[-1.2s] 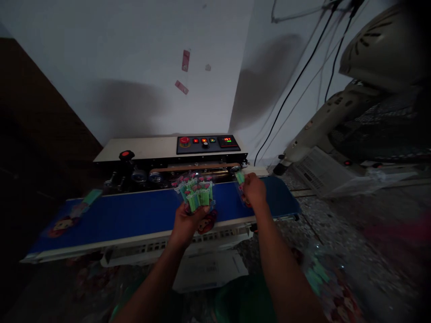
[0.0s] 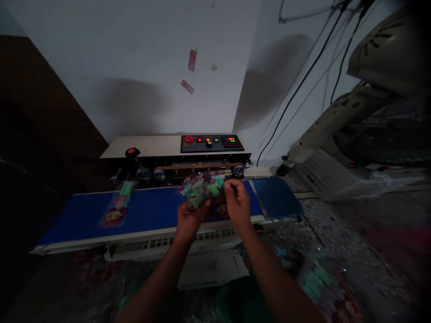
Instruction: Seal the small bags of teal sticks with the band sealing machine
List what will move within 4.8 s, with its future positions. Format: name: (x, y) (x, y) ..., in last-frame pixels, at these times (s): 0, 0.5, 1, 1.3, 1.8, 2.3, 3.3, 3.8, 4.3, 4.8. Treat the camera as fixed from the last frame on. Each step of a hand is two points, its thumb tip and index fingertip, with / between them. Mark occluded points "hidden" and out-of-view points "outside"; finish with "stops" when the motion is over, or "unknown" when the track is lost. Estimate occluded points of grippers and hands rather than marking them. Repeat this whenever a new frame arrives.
bunch of small bags of teal sticks: (195, 193) (195, 194) (192, 192) (190, 193) (199, 197) (198, 195) (202, 196) (199, 202) (201, 201) hidden
small bag of teal sticks: (218, 193) (257, 188) (216, 193) (186, 196) (124, 203) hidden hidden hidden hidden hidden
small bag of teal sticks: hidden (216, 201) (215, 196) (245, 183) (244, 188) (205, 193) (69, 210) hidden hidden hidden
small bag of teal sticks: hidden hidden hidden hidden hidden (214, 194) (224, 196) (170, 199) (170, 199) hidden
small bag of teal sticks: hidden hidden hidden hidden hidden hidden (206, 191) (231, 183) (255, 187) (217, 186)
right hand: (228, 185)/(226, 185) (263, 181)/(263, 182) (222, 191)/(216, 190) (255, 177)/(250, 178) (248, 178)/(248, 181) (221, 188)/(216, 183) (227, 182)/(221, 181) (244, 179)/(237, 181) (264, 181)/(264, 183) (215, 194)/(209, 195)

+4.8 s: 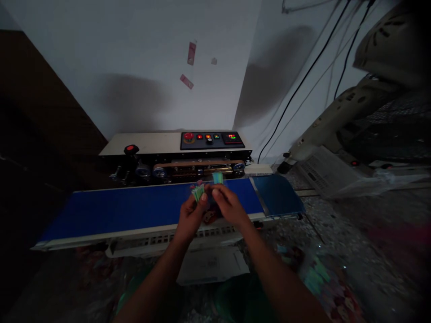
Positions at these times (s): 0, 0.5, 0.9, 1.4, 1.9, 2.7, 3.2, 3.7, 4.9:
small bag of teal sticks: (203, 198) (244, 182) (245, 177) (242, 179) (218, 208) hidden hidden hidden hidden
bunch of small bags of teal sticks: hidden hidden hidden hidden hidden outside outside hidden (285, 193)
left hand: (207, 196)/(208, 186) (209, 199)/(206, 184) (208, 199)/(205, 185) (209, 200)/(206, 186) (270, 258)/(264, 236) outside outside outside/(317, 322) (304, 209)/(291, 190)
right hand: (215, 191)/(209, 193) (256, 176)/(248, 179) (255, 174)/(248, 179) (250, 174)/(251, 178) (346, 252)/(337, 249) outside/(320, 321) outside/(310, 316) unknown

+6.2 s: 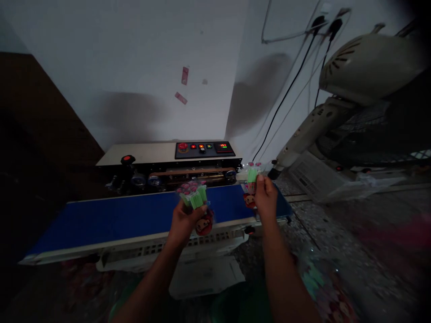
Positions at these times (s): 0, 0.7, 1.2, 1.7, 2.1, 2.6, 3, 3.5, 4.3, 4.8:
small bag of teal sticks: (251, 185) (225, 195) (225, 195) (225, 195) (225, 195) hidden hidden hidden hidden hidden
small bag of teal sticks: hidden hidden (218, 187) (247, 190) (218, 197) (218, 197) (218, 197) hidden hidden hidden
small bag of teal sticks: hidden hidden hidden hidden hidden (247, 185) (234, 189) (195, 194) (99, 208) hidden
small bag of teal sticks: hidden hidden hidden hidden hidden hidden hidden (206, 199) (236, 188) (196, 196)
right hand: (257, 179)/(251, 181) (232, 177)/(231, 177) (228, 181)/(222, 180) (251, 182)/(253, 183) (219, 185)/(215, 183) (254, 178)/(252, 179) (239, 180)/(240, 180) (214, 190)/(210, 192) (244, 181)/(243, 180) (232, 184)/(227, 185)

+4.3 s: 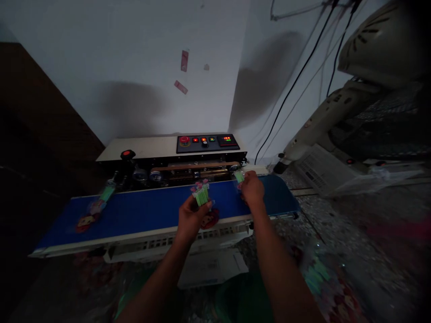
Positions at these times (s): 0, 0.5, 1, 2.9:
small bag of teal sticks: (241, 184) (199, 192) (138, 203) hidden
small bag of teal sticks: hidden (226, 185) (247, 187) hidden
small bag of teal sticks: hidden (196, 200) (203, 203) (207, 235)
left hand: (211, 204)/(207, 197) (207, 201)/(203, 192) (208, 199)/(206, 191) outside/(328, 322)
right hand: (249, 175)/(248, 175) (237, 180)/(231, 181) (251, 177)/(251, 179) (337, 309)/(336, 300)

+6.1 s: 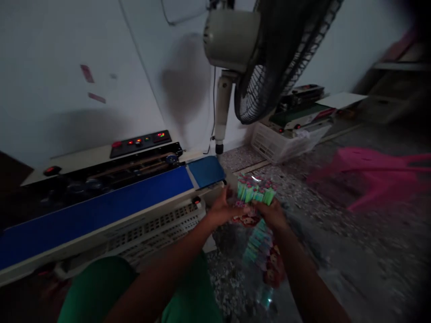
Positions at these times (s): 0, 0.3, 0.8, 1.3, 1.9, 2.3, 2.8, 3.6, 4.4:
bunch of small bags of teal sticks: (252, 199) (218, 157) (208, 163) (205, 165) (204, 164) (205, 166) (195, 168) (115, 193) (130, 192)
small bag of teal sticks: hidden hidden hidden hidden hidden hidden hidden (110, 180) (126, 171)
left hand: (245, 209)/(232, 185) (208, 165)/(202, 151) (200, 167)/(196, 157) (197, 168)/(193, 160) (196, 165)/(194, 156) (197, 167)/(194, 158) (186, 178)/(183, 161) (97, 211)/(99, 197) (118, 200)/(118, 193)
right hand: (252, 201)/(251, 196) (211, 167)/(211, 160) (203, 172)/(203, 164) (200, 173)/(202, 163) (197, 166)/(199, 158) (198, 173)/(203, 155) (184, 173)/(189, 163) (95, 191)/(107, 181) (130, 172)/(130, 174)

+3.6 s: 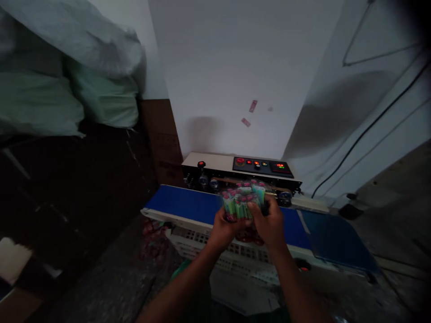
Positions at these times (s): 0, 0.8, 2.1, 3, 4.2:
small bag of teal sticks: (258, 197) (271, 196) hidden (187, 190) hidden
small bag of teal sticks: hidden hidden hidden (260, 208) (309, 211)
left hand: (252, 225)/(243, 207) (255, 218)/(249, 207) (252, 213)/(245, 206) (254, 213)/(247, 208) (254, 218)/(249, 212)
right hand: (251, 204)/(256, 197) (275, 198)/(268, 198) (262, 202)/(258, 200) (267, 203)/(263, 203) (320, 203)/(316, 204)

